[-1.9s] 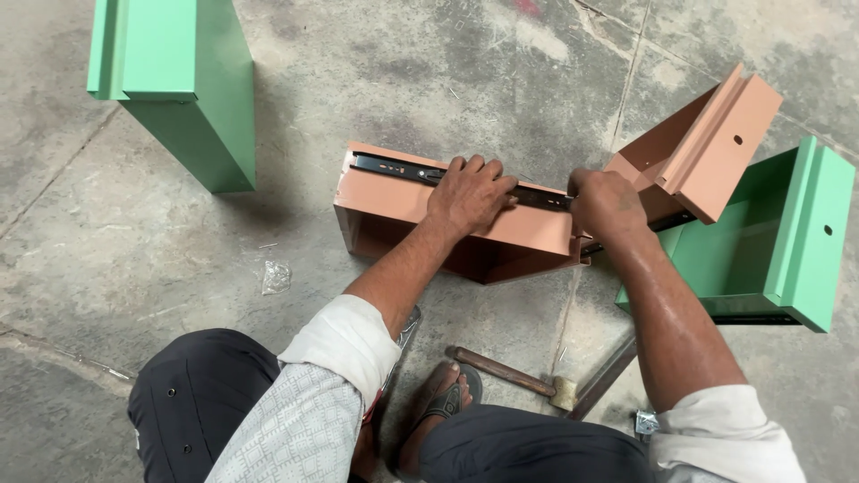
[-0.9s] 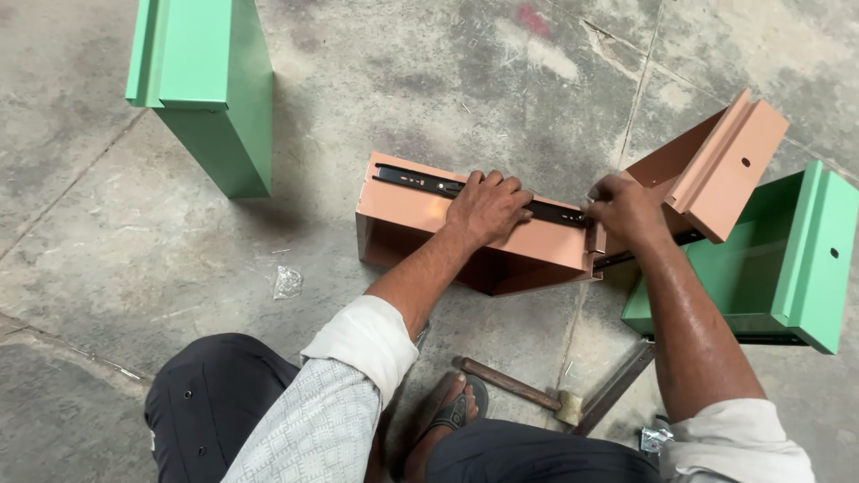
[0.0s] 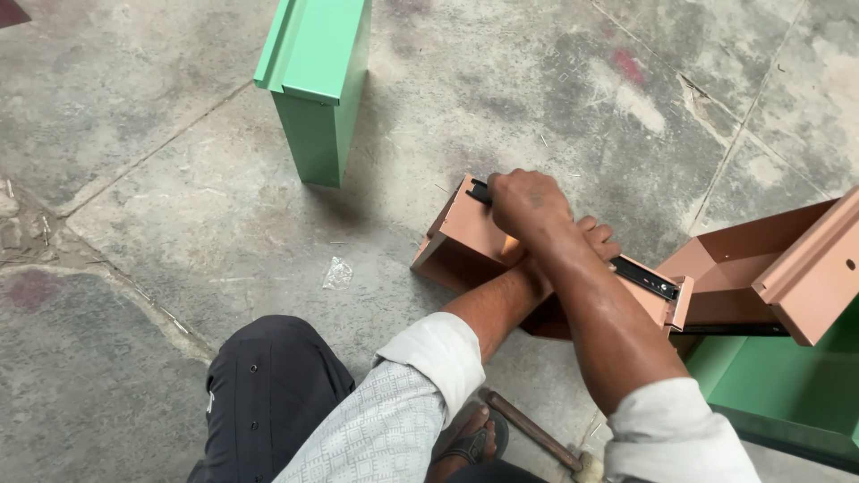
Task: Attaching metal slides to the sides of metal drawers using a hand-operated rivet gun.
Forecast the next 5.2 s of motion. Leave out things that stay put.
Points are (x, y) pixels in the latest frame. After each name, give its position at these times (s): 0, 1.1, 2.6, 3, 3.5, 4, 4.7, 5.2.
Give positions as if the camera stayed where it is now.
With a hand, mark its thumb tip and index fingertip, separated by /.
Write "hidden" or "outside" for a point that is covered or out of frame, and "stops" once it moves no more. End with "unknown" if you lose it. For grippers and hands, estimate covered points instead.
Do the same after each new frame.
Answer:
pink metal drawer: (517, 262) (552, 253) (551, 260) (549, 262) (547, 251) stops
hand rivet gun with red and yellow handles: hidden (438, 411) (755, 354) (724, 342) (714, 345) (682, 330) (697, 330) (694, 357)
black metal drawer slide: (574, 241) (592, 218) (596, 228) (593, 231) (569, 214) stops
left hand: (614, 274)/(616, 240) (594, 301)/(619, 234) (589, 287)/(615, 224) (592, 292)/(618, 226) (716, 398)/(716, 421) (686, 419)/(688, 439) (683, 412)/(683, 424) (645, 382)/(715, 445)
right hand: (506, 201)/(507, 200) (462, 349)/(464, 347) (726, 311)/(757, 301) (710, 298)/(746, 285) (704, 283)/(736, 300) (686, 295)/(714, 292) (770, 353)/(782, 329) (685, 340)/(666, 350)

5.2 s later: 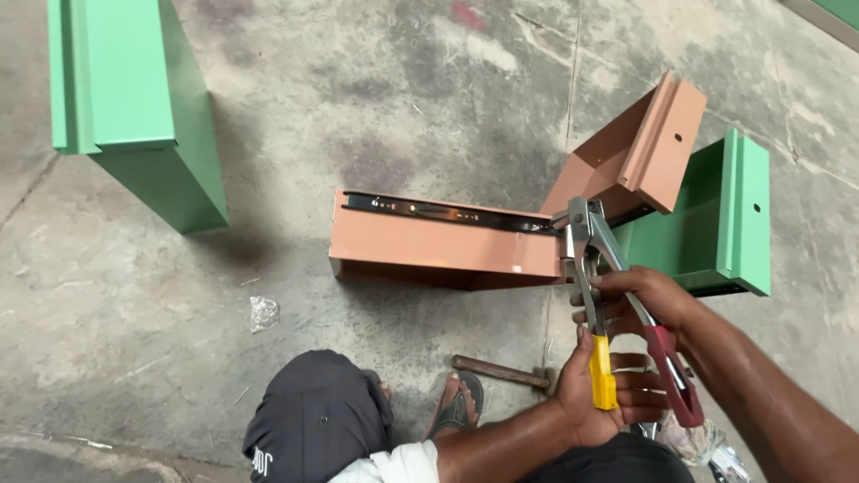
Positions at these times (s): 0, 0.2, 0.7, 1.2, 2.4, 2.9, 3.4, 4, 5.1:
hand rivet gun with red and yellow handles: (607, 288) (605, 293) (608, 284) (619, 298) (605, 276) (629, 305) (624, 297) (606, 297) (585, 243)
left hand: (578, 326)/(648, 356) (578, 330)/(653, 352) (591, 345)/(605, 380) (599, 353)/(618, 389) (579, 332)/(605, 372) (596, 346)/(654, 385) (661, 376)/(607, 350) (618, 359)/(608, 366) (508, 251)/(481, 241)
right hand: (595, 279)/(583, 291) (590, 284)/(585, 285) (660, 261)/(662, 262) (616, 315)/(613, 317) (648, 252)/(652, 246) (623, 311)/(608, 315) (616, 301)/(603, 306) (577, 287)/(590, 292) (596, 244)/(598, 198)

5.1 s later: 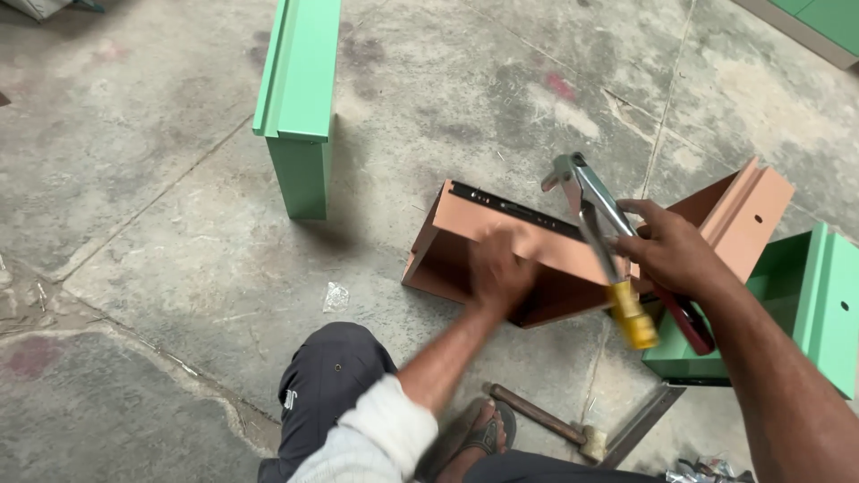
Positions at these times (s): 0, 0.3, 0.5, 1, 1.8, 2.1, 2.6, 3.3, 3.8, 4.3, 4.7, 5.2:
pink metal drawer: (523, 258) (517, 255) (511, 252) (507, 250) (504, 258) stops
hand rivet gun with red and yellow handles: (607, 241) (572, 237) (548, 235) (538, 229) (534, 222) (533, 235) (532, 247) (536, 266) (537, 239) (541, 273) (542, 267) (527, 263)
left hand: (539, 241)/(518, 231) (479, 193)/(474, 179) (482, 186)/(478, 185) (481, 189)/(474, 187) (573, 283)/(571, 298) (570, 298)/(570, 312) (551, 299)/(552, 320) (510, 302)/(587, 346) (537, 293)/(560, 314) (529, 303)/(584, 329) (522, 297)/(588, 335) (520, 293)/(542, 314)
right hand: (615, 241)/(626, 206) (589, 247)/(590, 211) (561, 242)/(566, 205) (547, 237)/(550, 201) (555, 200)/(549, 170) (551, 209)/(546, 183) (528, 246)/(536, 220) (524, 273)/(522, 261) (564, 236)/(581, 249) (531, 266)/(521, 284) (527, 263)/(527, 265) (513, 257)/(515, 256)

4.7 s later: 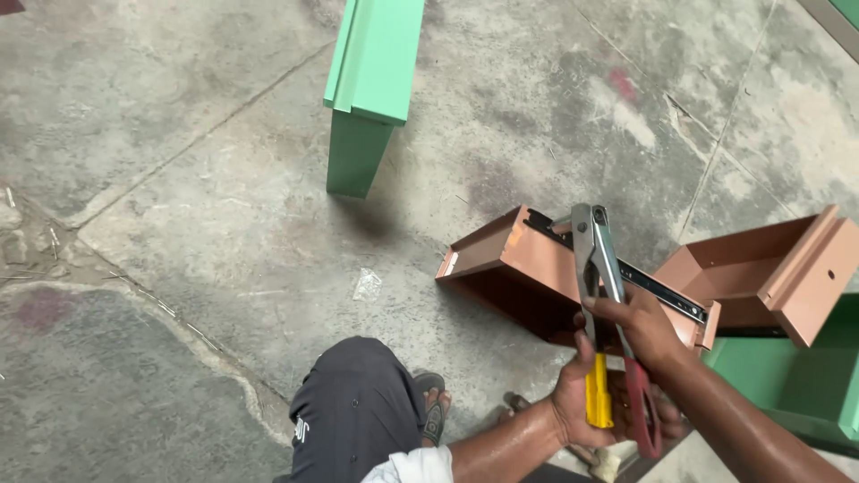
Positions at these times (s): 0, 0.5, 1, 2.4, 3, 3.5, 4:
pink metal drawer: (550, 284) (550, 284) (550, 284) (628, 312) (667, 247) (717, 171) (712, 193)
green metal drawer: (372, 97) (372, 97) (372, 97) (372, 97) (372, 97) (372, 97) (409, 18)
hand rivet gun with red and yellow handles: (604, 309) (591, 306) (700, 313) (745, 374) (685, 323) (769, 216) (776, 242)
black metal drawer slide: (625, 271) (625, 271) (625, 271) hidden (614, 336) (684, 240) (718, 239)
left hand: (575, 335)/(646, 391) (572, 328)/(589, 352) (607, 324)/(596, 352) (707, 244)/(679, 220) (635, 268)/(628, 263) (694, 229)/(707, 191) (459, 68)/(445, 18)
right hand: (590, 303)/(586, 303) (570, 290)/(571, 288) (701, 315)/(705, 301) (678, 377)/(704, 366) (636, 329)/(669, 321) (707, 229)/(745, 224) (717, 263)/(750, 265)

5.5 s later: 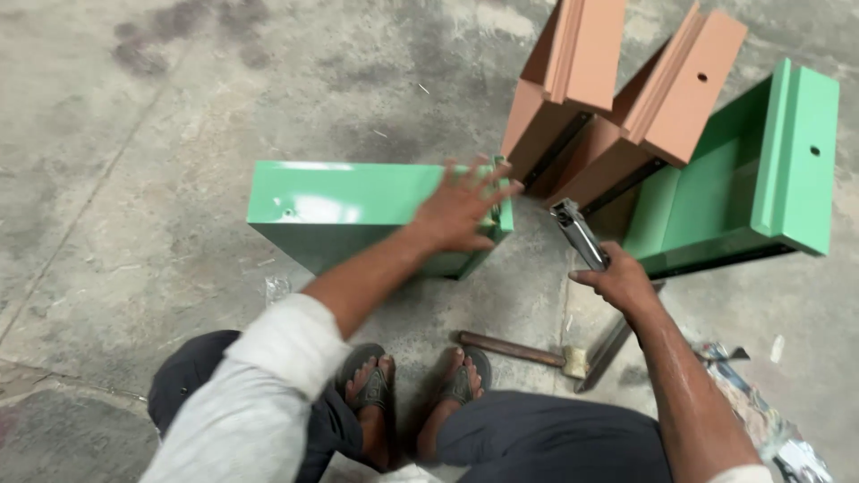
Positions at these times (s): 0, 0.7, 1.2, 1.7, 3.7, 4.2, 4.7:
green metal drawer: (376, 215) (367, 210) (374, 196) (380, 181) (427, 199) (418, 209) (405, 228)
hand rivet gun with red and yellow handles: (587, 244) (532, 318) stops
left hand: (489, 248)/(512, 185) (414, 247)/(415, 187) (401, 236)/(399, 183) (348, 237)/(338, 192) (345, 221)/(323, 183) (347, 229)/(320, 193) (494, 242)/(482, 188)
right hand: (573, 275)/(596, 252) (588, 447)/(589, 436) outside unknown

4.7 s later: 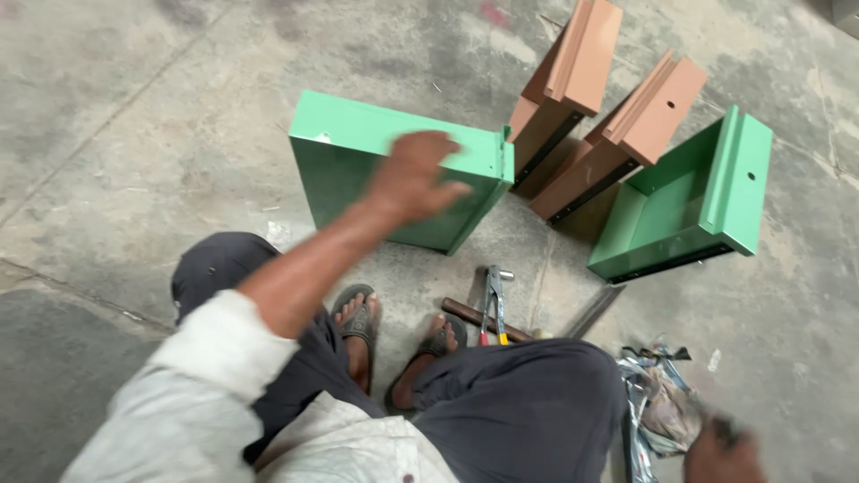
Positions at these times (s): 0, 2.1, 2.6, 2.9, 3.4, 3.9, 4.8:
green metal drawer: (392, 172) (392, 153) (395, 151) (392, 152) (392, 159) (378, 165) (384, 154)
left hand: (464, 194)/(460, 149) (425, 149)/(419, 134) (426, 153)/(422, 137) (427, 156)/(421, 138) (429, 158)/(421, 146) (433, 162)/(428, 146) (432, 147)/(427, 126)

